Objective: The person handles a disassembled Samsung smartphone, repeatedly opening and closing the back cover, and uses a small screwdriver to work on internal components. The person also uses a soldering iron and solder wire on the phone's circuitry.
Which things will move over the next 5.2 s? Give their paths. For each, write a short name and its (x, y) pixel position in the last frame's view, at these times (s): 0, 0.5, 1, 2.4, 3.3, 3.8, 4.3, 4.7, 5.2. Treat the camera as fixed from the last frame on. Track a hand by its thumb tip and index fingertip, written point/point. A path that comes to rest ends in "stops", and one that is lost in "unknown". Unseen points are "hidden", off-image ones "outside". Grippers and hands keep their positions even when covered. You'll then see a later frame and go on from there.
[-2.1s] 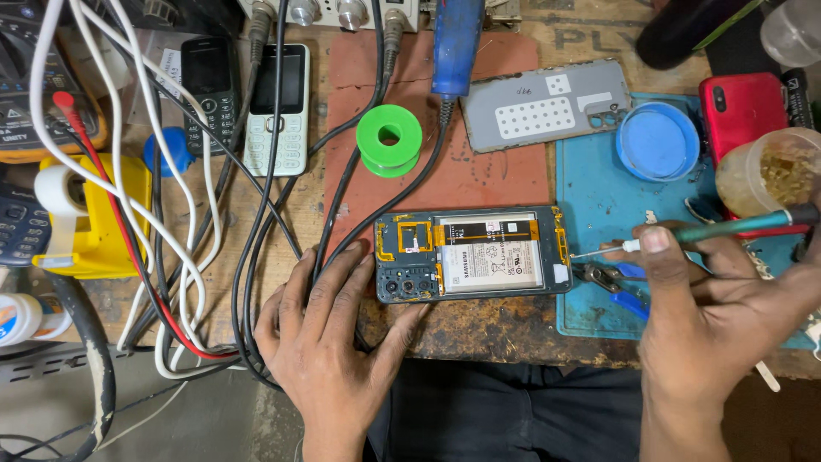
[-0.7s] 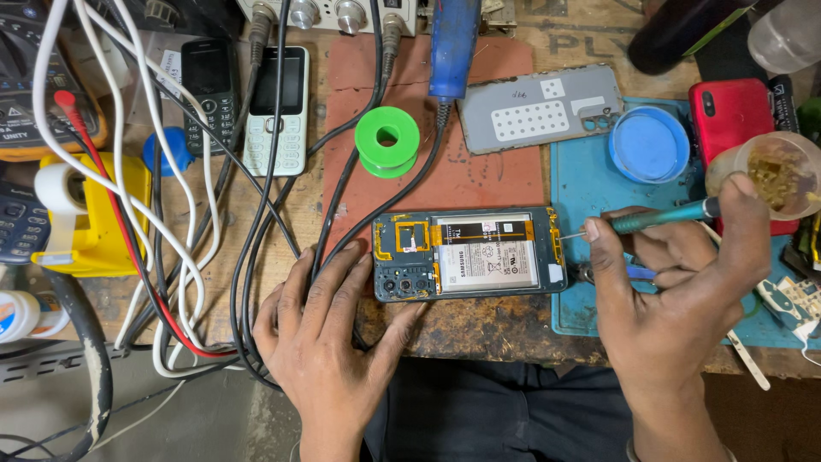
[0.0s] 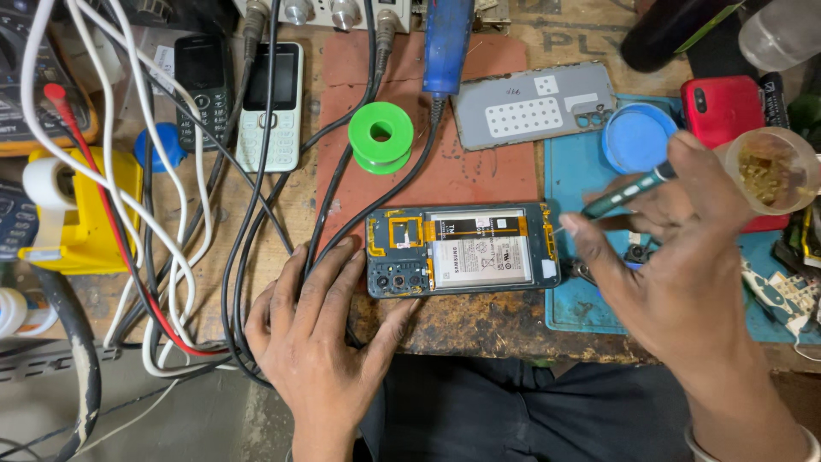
green precision screwdriver: (618, 198) (607, 196) (619, 199) (756, 265) (598, 239) (533, 237) (532, 238) (534, 241) (533, 254)
right hand: (581, 225)/(675, 160) (573, 227)/(661, 154) (595, 235)/(681, 146) (698, 276)/outside (562, 259)/(680, 208) (499, 260)/(598, 197) (497, 263)/(598, 205) (499, 264)/(601, 210) (495, 272)/(594, 229)

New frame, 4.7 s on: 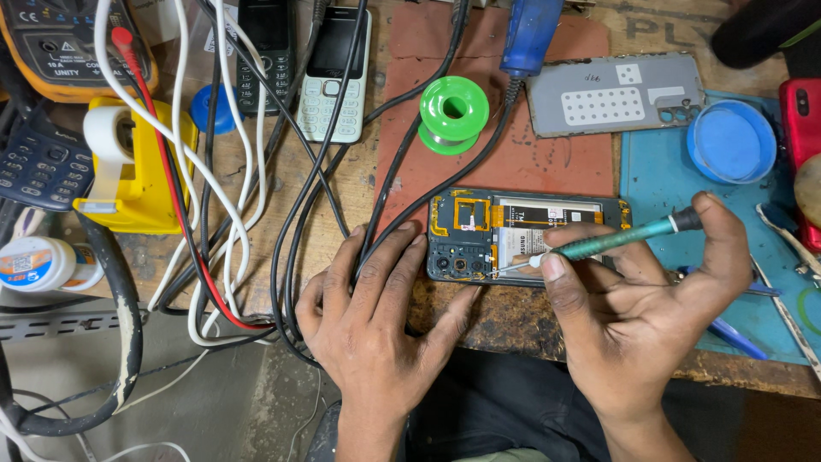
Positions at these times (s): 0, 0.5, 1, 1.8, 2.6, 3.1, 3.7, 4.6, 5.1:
green precision screwdriver: (605, 241) (605, 254) (610, 254) (601, 264) (516, 266) (523, 262) (541, 243) (512, 259) (515, 252)
right hand: (559, 264)/(693, 211) (555, 272)/(689, 231) (557, 273)/(694, 237) (550, 280)/(672, 235) (493, 301)/(527, 228) (503, 294)/(539, 224) (507, 272)/(550, 219) (478, 279)/(532, 216) (483, 286)/(551, 218)

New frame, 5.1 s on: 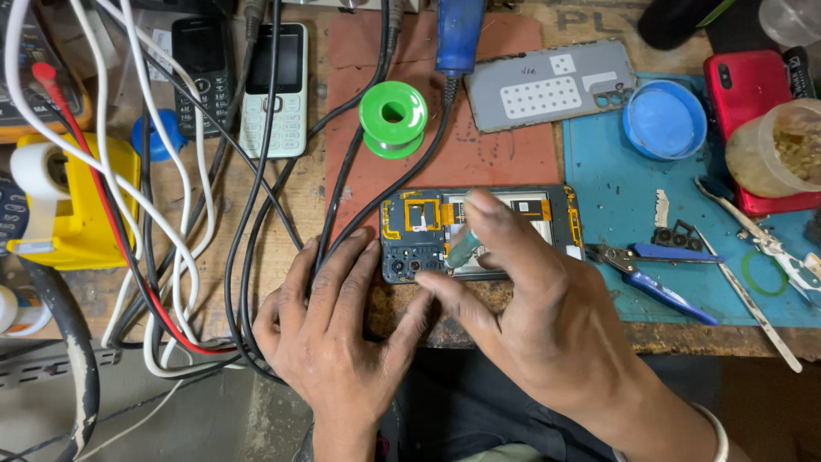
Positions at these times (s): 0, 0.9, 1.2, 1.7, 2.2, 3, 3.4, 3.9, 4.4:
green precision screwdriver: (463, 246) (754, 183) (752, 183) (753, 188) (693, 242) (687, 244) (686, 240) (678, 244) (678, 245)
right hand: (442, 283)/(485, 209) (715, 199)/outside (710, 193)/outside (715, 194)/outside (652, 253)/(781, 232) (648, 256)/(775, 234) (647, 251)/(777, 228) (645, 252)/(767, 232) (644, 252)/(765, 232)

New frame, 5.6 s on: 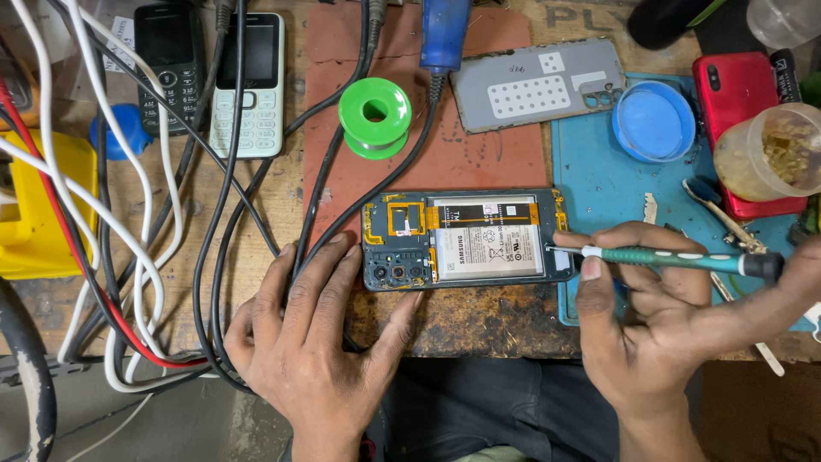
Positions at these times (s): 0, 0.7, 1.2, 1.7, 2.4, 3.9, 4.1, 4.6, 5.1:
green precision screwdriver: (662, 259) (661, 233) (656, 239) (726, 188) (677, 226) (671, 223) (662, 227) (648, 220) (646, 214)
right hand: (598, 262)/(675, 231) (598, 248)/(700, 184) (608, 255)/(766, 220) (687, 195)/(744, 155) (621, 248)/(762, 217) (618, 245)/(786, 210) (603, 248)/(762, 220) (630, 222)/(721, 191) (607, 235)/(681, 190)

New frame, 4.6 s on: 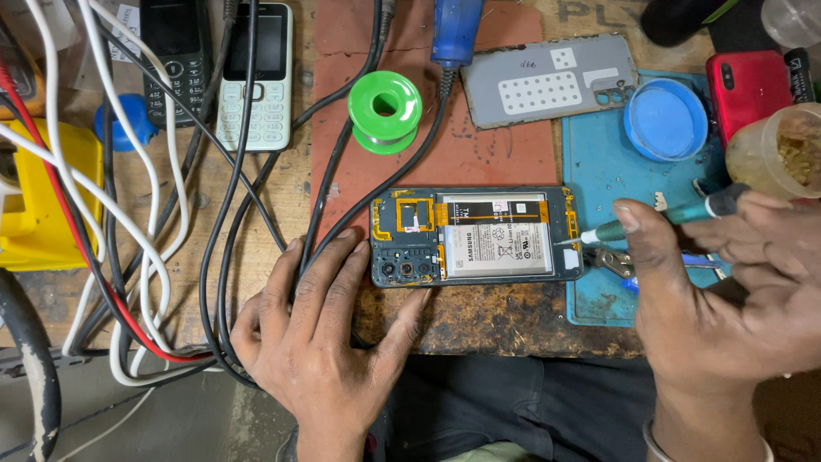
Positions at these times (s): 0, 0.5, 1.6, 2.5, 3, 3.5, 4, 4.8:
green precision screwdriver: (659, 219) (658, 213) (625, 223) (820, 237) (589, 207) (485, 199) stops
right hand: (640, 222)/(736, 192) (617, 234)/(695, 190) (616, 253)/(716, 208) (766, 258)/outside (546, 231)/(688, 169) (458, 227)/(561, 160) (455, 227)/(559, 162) (456, 234)/(559, 166)

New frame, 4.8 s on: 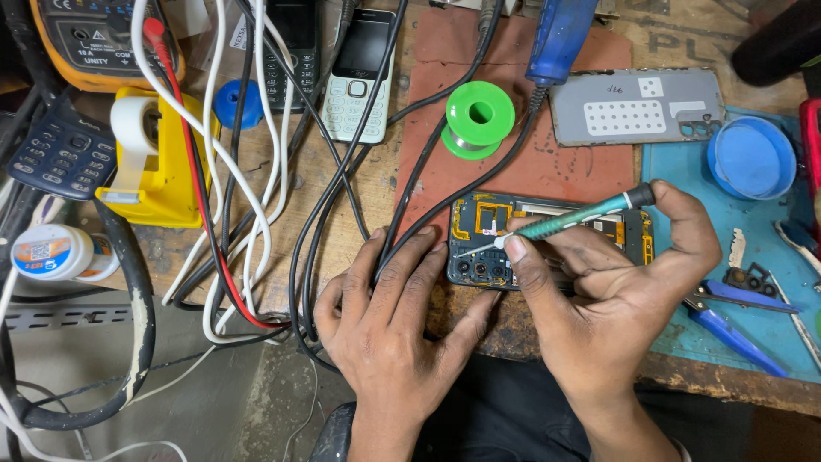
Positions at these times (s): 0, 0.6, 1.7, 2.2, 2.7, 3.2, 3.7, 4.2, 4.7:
green precision screwdriver: (559, 222) (467, 236) (476, 219) (505, 218) (487, 220) (533, 189) (576, 161) (514, 150) (502, 143)
right hand: (524, 249)/(646, 194) (457, 266)/(492, 215) (467, 269)/(525, 201) (465, 251)/(542, 168) (457, 254)/(519, 176) (443, 258)/(478, 214) (537, 189)/(666, 146) (482, 185)/(571, 122) (485, 179)/(556, 98)

